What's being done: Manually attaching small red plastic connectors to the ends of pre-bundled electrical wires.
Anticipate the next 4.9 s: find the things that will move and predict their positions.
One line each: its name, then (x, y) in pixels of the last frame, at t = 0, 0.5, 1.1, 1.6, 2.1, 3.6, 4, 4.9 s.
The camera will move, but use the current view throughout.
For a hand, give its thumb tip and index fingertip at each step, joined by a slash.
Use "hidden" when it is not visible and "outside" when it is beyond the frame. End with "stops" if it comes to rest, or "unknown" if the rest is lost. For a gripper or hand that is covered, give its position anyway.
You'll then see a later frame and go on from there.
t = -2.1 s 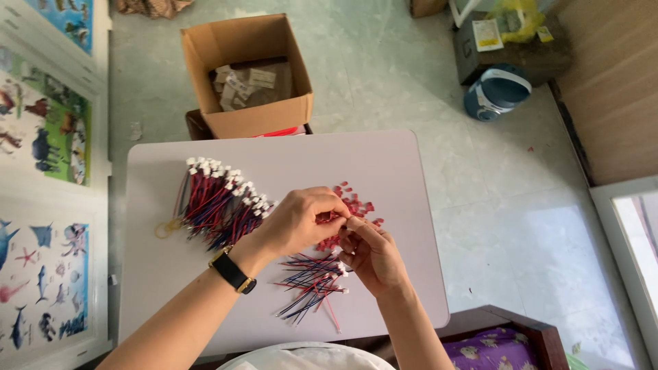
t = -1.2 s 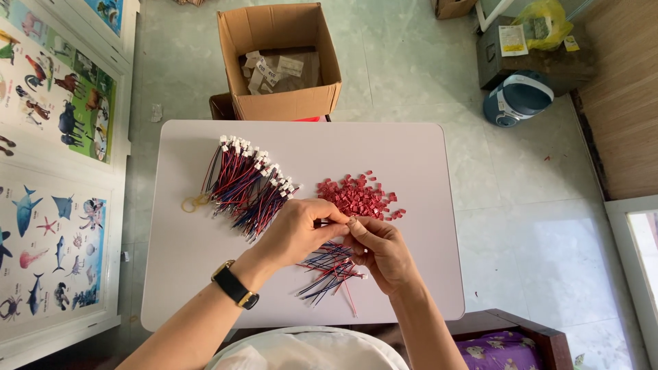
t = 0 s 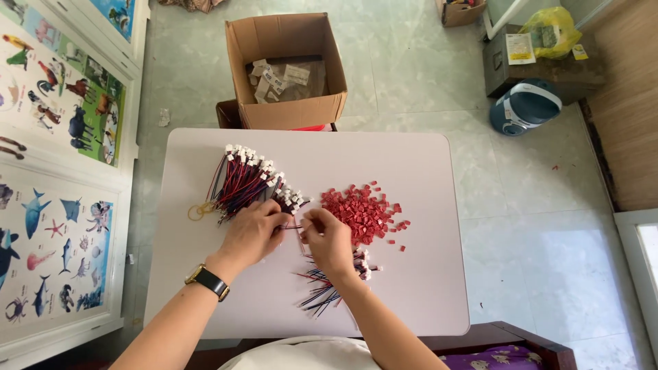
red and blue wire with white plug: (290, 227) (322, 238) (329, 218) (329, 217) (329, 233) hidden hidden hidden
red and blue wire with white plug: hidden hidden hidden hidden hidden hidden (293, 220) (339, 225)
left hand: (280, 228)/(285, 223) (322, 205)/(319, 209) (336, 219)/(342, 217) (336, 223)/(340, 218) (340, 241)/(339, 233) (284, 220)/(279, 223) (286, 233)/(282, 235) (270, 228)/(273, 216)
right hand: (306, 223)/(304, 220) (340, 229)/(335, 231) (349, 217)/(340, 218) (350, 217)/(347, 214) (348, 230)/(341, 234) (306, 215)/(306, 208) (303, 204)/(305, 205) (362, 220)/(361, 218)

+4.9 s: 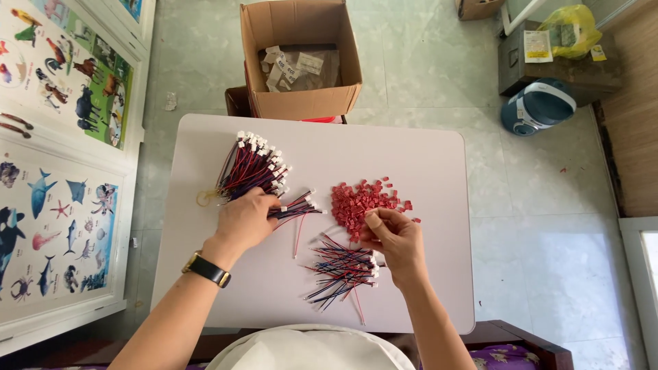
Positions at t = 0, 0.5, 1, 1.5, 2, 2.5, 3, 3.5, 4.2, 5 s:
red and blue wire with white plug: (347, 222) (359, 221) (330, 223) (325, 248) (338, 220) (337, 226) (340, 267) hidden hidden hidden
red and blue wire with white plug: hidden hidden hidden hidden hidden hidden (295, 220) (317, 214) (323, 208) (336, 196)
left hand: (274, 222)/(278, 209) (343, 176)/(336, 177) (368, 199)/(369, 207) (361, 214)/(355, 217) (345, 223)/(347, 218) (347, 229)/(353, 229) (326, 253)/(329, 256) (314, 210)/(314, 211) (331, 184)/(328, 185) (346, 195)/(352, 193)
right hand: (370, 217)/(368, 216) (380, 232)/(378, 222) (374, 203)/(361, 208) (362, 214)/(349, 216) (358, 217)/(359, 208) (357, 225)/(350, 225) (364, 269)/(361, 277) (334, 215)/(333, 211) (347, 200)/(347, 194) (354, 193)/(348, 194)

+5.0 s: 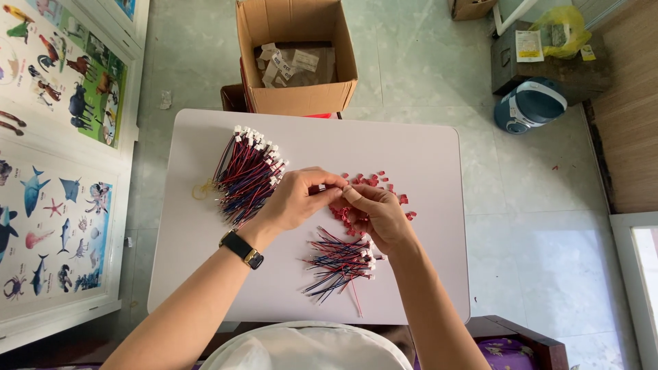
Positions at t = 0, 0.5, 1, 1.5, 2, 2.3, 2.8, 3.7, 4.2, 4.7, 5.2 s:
red and blue wire with white plug: (331, 191) (337, 198) (341, 249) hidden hidden hidden hidden hidden hidden hidden hidden
red and blue wire with white plug: hidden hidden hidden (303, 214) (320, 200) (316, 205) (333, 199) (324, 203) (324, 204) (328, 208) (331, 218)
left hand: (342, 191)/(347, 189) (349, 199)/(352, 195) (296, 208)/(291, 209) (305, 208)/(301, 210) (333, 173)/(339, 176) (340, 179)/(335, 179) (340, 198)/(344, 193) (333, 208)/(338, 205) (335, 202)/(341, 199) (337, 209)/(341, 206) (342, 218)/(345, 219)
right hand: (350, 189)/(344, 191) (353, 194)/(347, 193) (368, 253)/(381, 263) (313, 207)/(314, 198) (339, 200)/(340, 195) (350, 194)/(349, 192) (348, 192)/(340, 190) (347, 202)/(341, 203) (348, 201)/(342, 204) (349, 203)/(343, 205) (349, 216)/(343, 219)

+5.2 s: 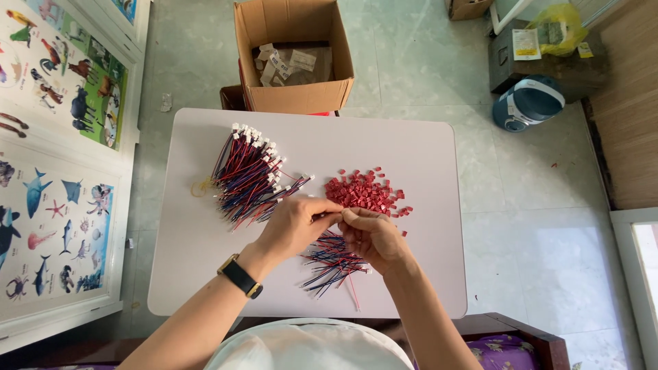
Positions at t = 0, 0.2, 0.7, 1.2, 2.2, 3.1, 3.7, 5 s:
red and blue wire with white plug: (329, 215) (338, 256) hidden hidden hidden hidden hidden hidden
red and blue wire with white plug: hidden (292, 203) (307, 198) (335, 205) (340, 183) (338, 238) hidden hidden
red and blue wire with white plug: hidden hidden hidden (298, 205) (298, 205) (298, 205) (304, 208) (329, 188)
left hand: (339, 215)/(342, 216) (293, 205)/(292, 201) (300, 199)/(299, 197) (325, 166)/(325, 170) (346, 185)/(352, 182) (303, 193)/(300, 193) (305, 211)/(306, 204) (334, 190)/(337, 190)
right hand: (346, 213)/(341, 216) (358, 257)/(361, 260) (323, 191)/(321, 185) (365, 200)/(360, 197) (355, 183)/(351, 185) (360, 230)/(361, 243) (321, 205)/(320, 200) (344, 188)/(339, 188)

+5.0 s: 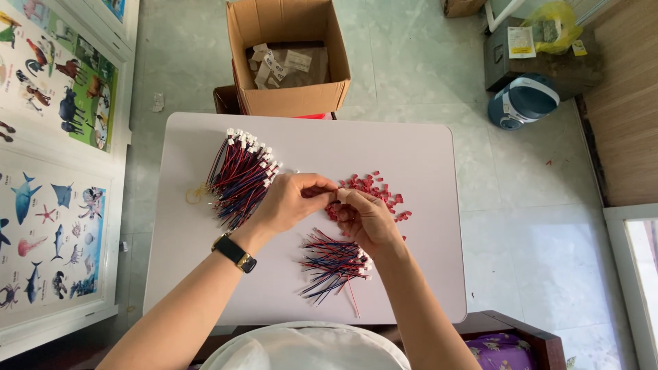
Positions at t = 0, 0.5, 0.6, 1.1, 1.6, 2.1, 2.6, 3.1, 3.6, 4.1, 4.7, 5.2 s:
red and blue wire with white plug: (327, 194) (326, 203) (327, 202) (329, 202) (334, 208) (333, 212) (337, 229) hidden hidden hidden hidden hidden
red and blue wire with white plug: hidden hidden hidden hidden hidden hidden hidden (283, 202) (308, 238) (323, 214) (326, 210) (329, 204)
left hand: (333, 198)/(336, 197) (335, 204)/(337, 203) (337, 203)/(337, 202) (334, 204)/(342, 199) (337, 212)/(346, 204) (340, 211)/(350, 207) (349, 234)/(352, 230) (281, 205)/(279, 203) (327, 218)/(321, 224) (344, 170)/(340, 173) (338, 196)/(343, 200) (334, 201)/(340, 198)
right hand: (342, 193)/(337, 193) (345, 200)/(338, 204) (347, 198)/(340, 203) (346, 199)/(339, 202) (347, 209)/(342, 209) (348, 211)/(343, 212) (351, 224)/(346, 229) (353, 218)/(352, 225) (325, 216)/(326, 214) (349, 205)/(344, 209) (345, 199)/(341, 200) (347, 196)/(335, 206)

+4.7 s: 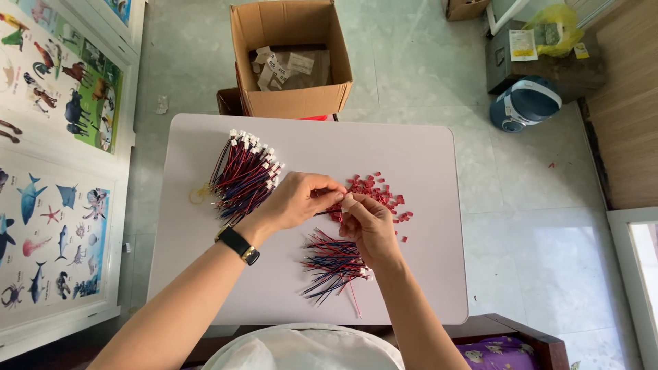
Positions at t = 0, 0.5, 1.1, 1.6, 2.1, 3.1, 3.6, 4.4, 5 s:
red and blue wire with white plug: (327, 210) (330, 203) (331, 207) (334, 251) hidden hidden hidden hidden hidden
red and blue wire with white plug: (290, 188) (290, 188) (290, 188) (285, 191) (314, 217) (331, 196) (335, 213) hidden hidden
left hand: (339, 195)/(344, 199) (334, 200)/(341, 197) (340, 204)/(347, 199) (293, 201)/(289, 192) (313, 217)/(306, 217) (342, 197)/(345, 197) (349, 220)/(348, 216) (280, 225)/(279, 224) (289, 194)/(290, 193)
right hand: (346, 199)/(343, 200) (348, 196)/(337, 206) (354, 200)/(344, 205) (357, 251)/(358, 264) (323, 212)/(325, 206) (350, 199)/(358, 188) (352, 213)/(344, 209) (328, 232)/(328, 218) (338, 222)/(336, 216)

